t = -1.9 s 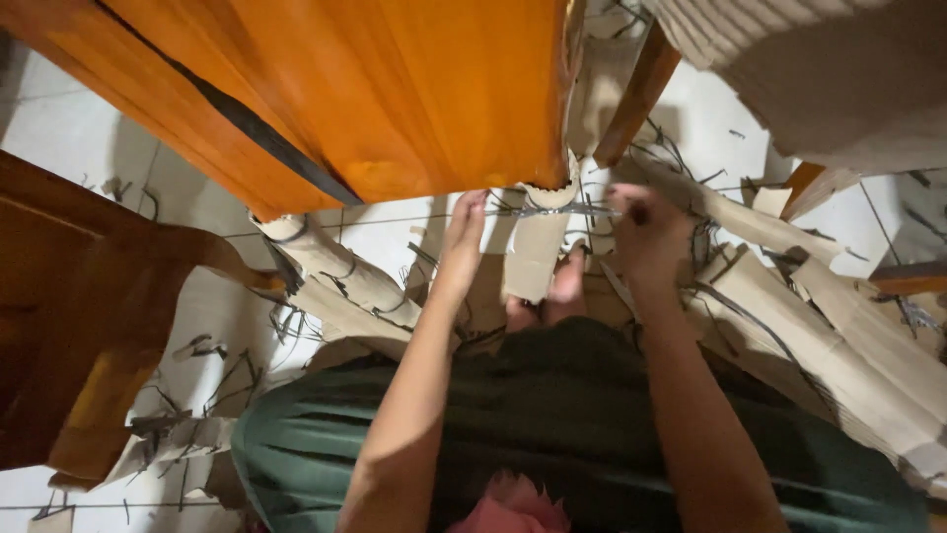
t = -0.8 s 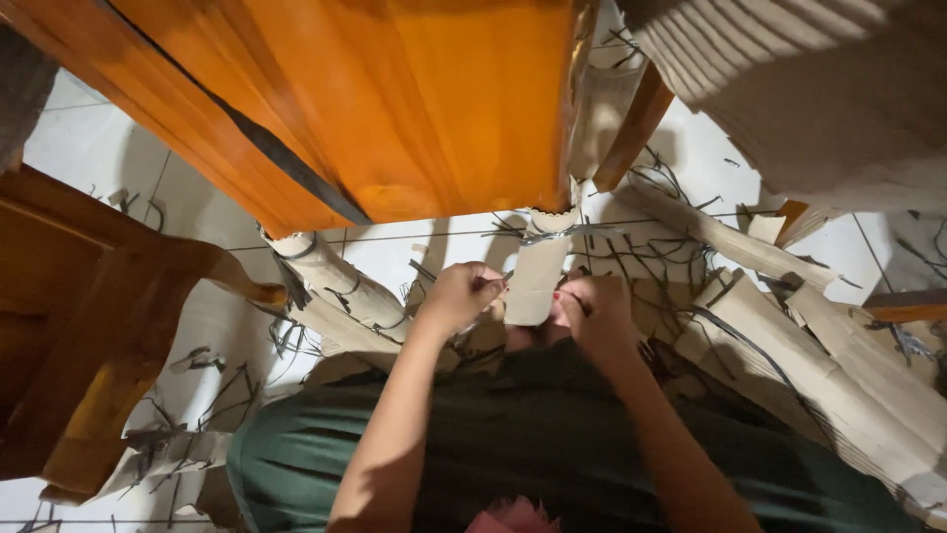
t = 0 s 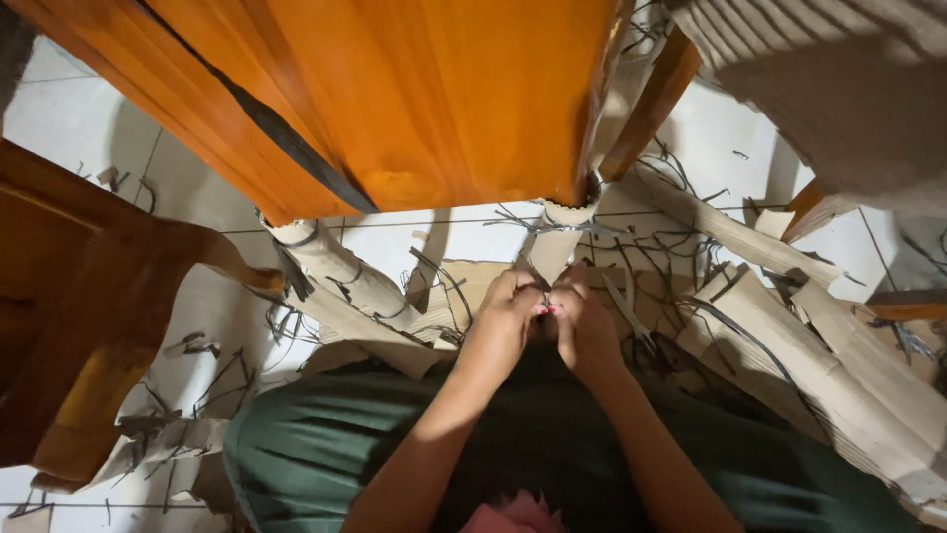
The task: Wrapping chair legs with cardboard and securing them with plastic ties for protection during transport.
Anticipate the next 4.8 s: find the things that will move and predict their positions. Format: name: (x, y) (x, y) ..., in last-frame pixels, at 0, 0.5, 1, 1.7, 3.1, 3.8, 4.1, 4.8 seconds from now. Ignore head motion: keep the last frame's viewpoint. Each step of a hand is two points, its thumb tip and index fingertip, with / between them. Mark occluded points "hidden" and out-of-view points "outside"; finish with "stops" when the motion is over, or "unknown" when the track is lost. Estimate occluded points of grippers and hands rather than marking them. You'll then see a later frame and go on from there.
black plastic tie: (545, 302) (544, 302) (549, 291) (542, 268) (542, 277) (532, 269) (526, 269) (546, 268)
left hand: (546, 307)/(538, 307) (539, 288)/(558, 295) (545, 287)/(557, 289) (540, 274)/(536, 263) (513, 262)/(529, 295) (507, 263)/(525, 287) (506, 276)/(502, 265) (532, 271)/(539, 279)
right hand: (556, 306)/(548, 300) (552, 312)/(549, 311) (559, 295)/(554, 292) (553, 301)/(542, 293) (555, 297)/(554, 308) (556, 280)/(564, 287) (562, 275)/(558, 284) (566, 277)/(555, 282)

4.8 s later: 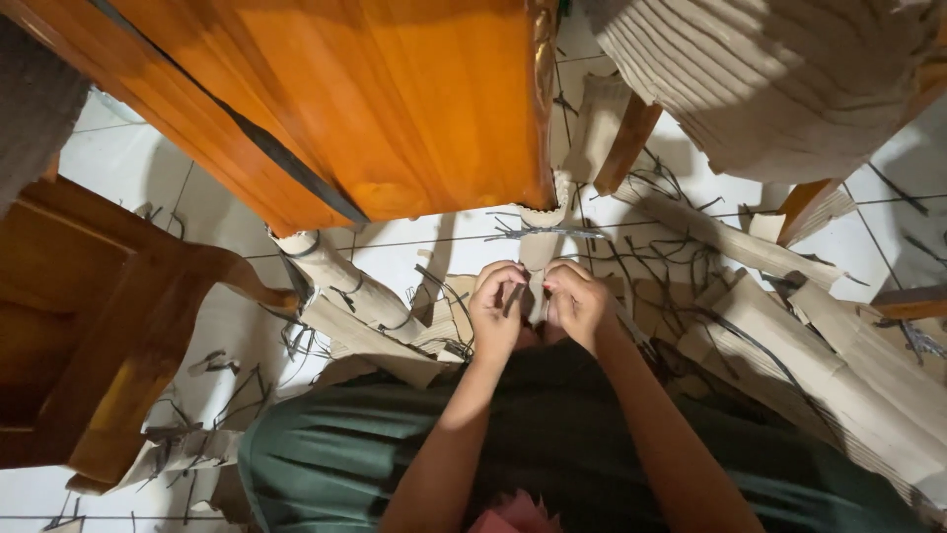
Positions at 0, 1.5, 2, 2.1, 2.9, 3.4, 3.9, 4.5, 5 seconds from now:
left hand: (519, 275)/(525, 282) (524, 277)/(533, 274) (527, 270)/(521, 263) (528, 280)/(520, 268) (532, 282)/(523, 269) (529, 286)/(500, 266) (526, 289)/(483, 262) (513, 271)/(488, 244) (477, 341)/(459, 325)
right hand: (553, 280)/(543, 286) (543, 283)/(537, 277) (552, 285)/(539, 281) (554, 284)/(538, 279) (544, 279)/(536, 274) (544, 282)/(541, 281) (539, 286)/(538, 284) (552, 273)/(567, 275) (531, 344)/(530, 333)

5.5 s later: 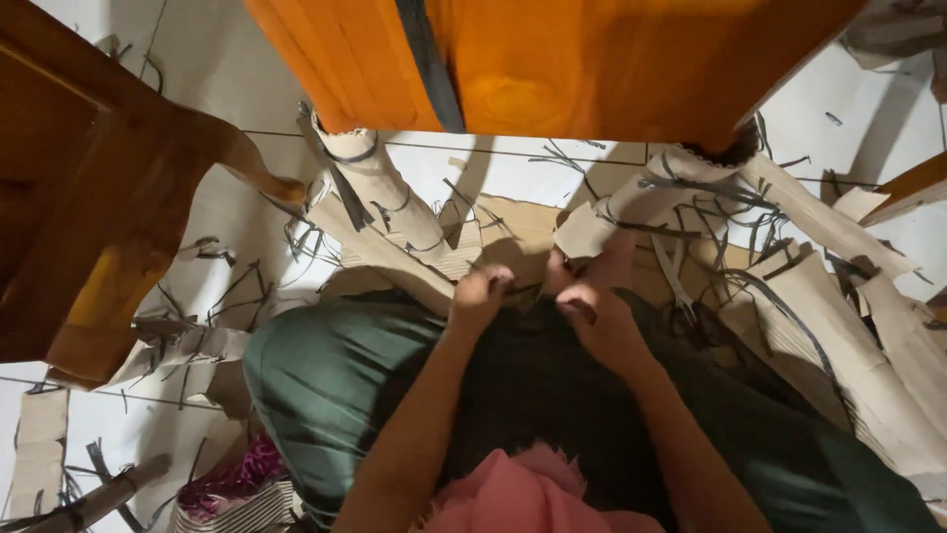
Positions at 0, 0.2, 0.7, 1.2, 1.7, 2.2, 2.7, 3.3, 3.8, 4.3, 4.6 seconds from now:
black plastic tie: (530, 293) (548, 299) (562, 276) (599, 297) (620, 292) (662, 225) (600, 194) (562, 259) (575, 264) (563, 265) (581, 254)
left hand: (519, 271)/(507, 267) (542, 296)/(545, 287) (552, 278)/(558, 275) (603, 312)/(611, 307) (561, 323)/(570, 310) (550, 227)/(534, 179) (539, 188)/(550, 179) (529, 263)/(535, 266) (574, 271)/(578, 276) (559, 289)/(554, 291) (582, 275)/(582, 287)
right hand: (559, 308)/(557, 295) (543, 308)/(543, 266) (571, 304)/(564, 270) (599, 279)/(600, 254) (675, 294)/(667, 283) (702, 235)/(698, 212) (636, 192)/(633, 187) (588, 245)/(591, 236) (588, 276)/(583, 270) (574, 251)/(576, 258) (578, 240)/(591, 237)

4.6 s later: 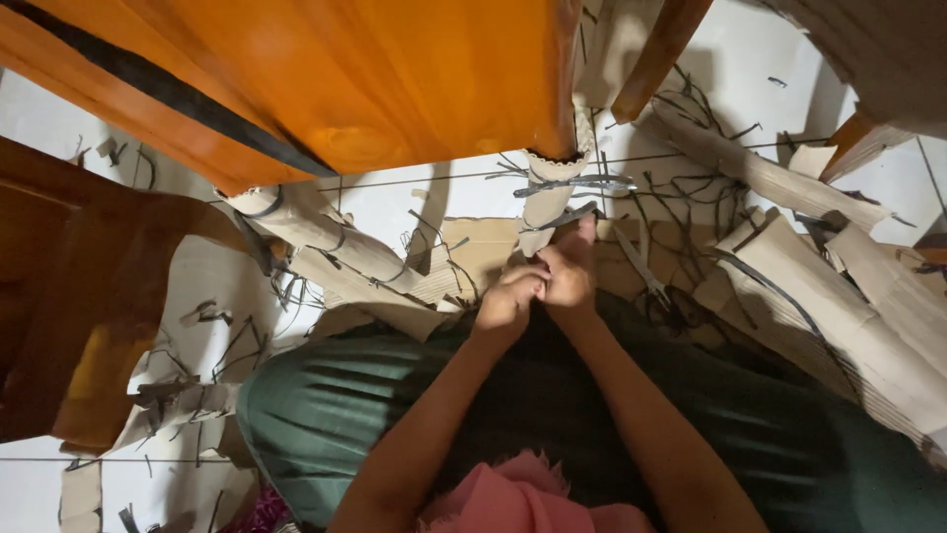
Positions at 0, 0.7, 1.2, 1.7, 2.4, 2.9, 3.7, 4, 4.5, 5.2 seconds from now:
left hand: (540, 283)/(545, 295) (538, 264)/(549, 258) (534, 272)/(550, 269) (531, 271)/(529, 258) (524, 257)/(513, 241) (527, 272)/(529, 270) (507, 262)/(503, 246) (509, 259)/(515, 250) (500, 241)/(506, 238) (533, 264)/(530, 258)
right hand: (524, 251)/(536, 246) (528, 289)/(538, 294) (546, 269)/(549, 272) (542, 269)/(544, 268) (532, 271)/(528, 272) (538, 278)/(532, 279) (535, 272)/(534, 282) (542, 278)/(539, 284) (527, 278)/(531, 291) (546, 278)/(538, 277)

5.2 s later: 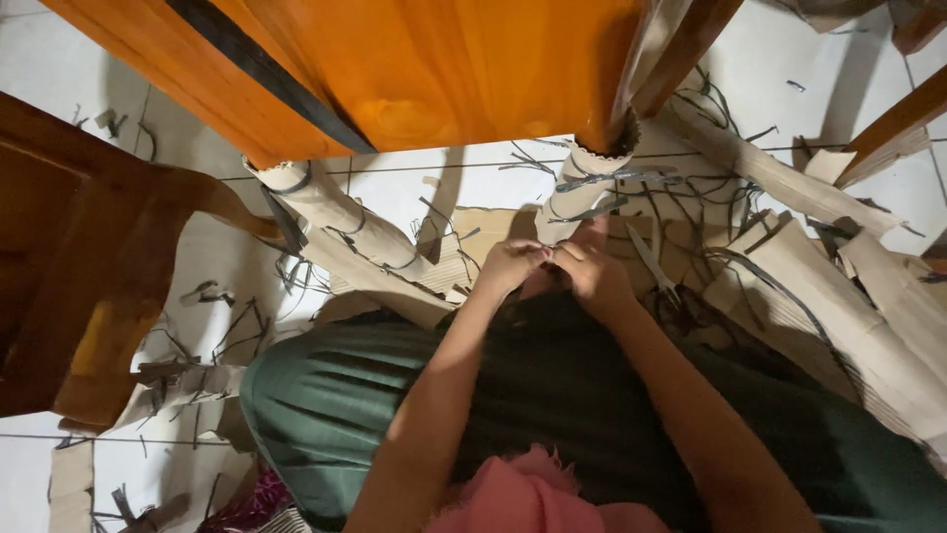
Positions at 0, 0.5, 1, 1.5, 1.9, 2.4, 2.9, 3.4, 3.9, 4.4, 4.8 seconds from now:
right hand: (562, 264)/(554, 263) (565, 258)/(559, 259) (572, 254)/(582, 253) (559, 249)/(565, 244) (553, 256)/(555, 249) (546, 250)/(554, 243) (546, 251)/(553, 242) (548, 248)/(551, 243) (541, 259)/(543, 247) (554, 255)/(551, 249) (550, 252)/(549, 246)

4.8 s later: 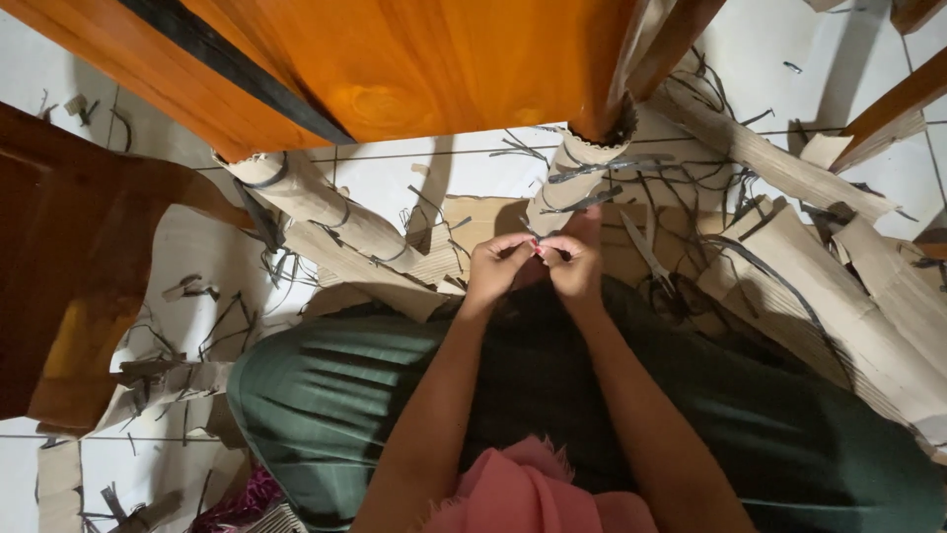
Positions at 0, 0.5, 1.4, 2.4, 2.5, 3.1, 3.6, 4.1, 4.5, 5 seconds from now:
left hand: (534, 244)/(534, 235) (524, 240)/(532, 245) (511, 232)/(518, 236) (536, 239)/(530, 235) (536, 243)/(532, 238) (533, 254)/(534, 250) (532, 249)/(529, 241) (513, 233)/(520, 233) (535, 242)/(531, 234) (531, 244)/(531, 238)
right hand: (540, 244)/(539, 239) (557, 243)/(570, 238) (554, 233)/(569, 228) (532, 267)/(529, 265) (529, 274)/(528, 268) (538, 247)/(544, 244) (541, 247)/(575, 191) (546, 243)/(546, 244) stops

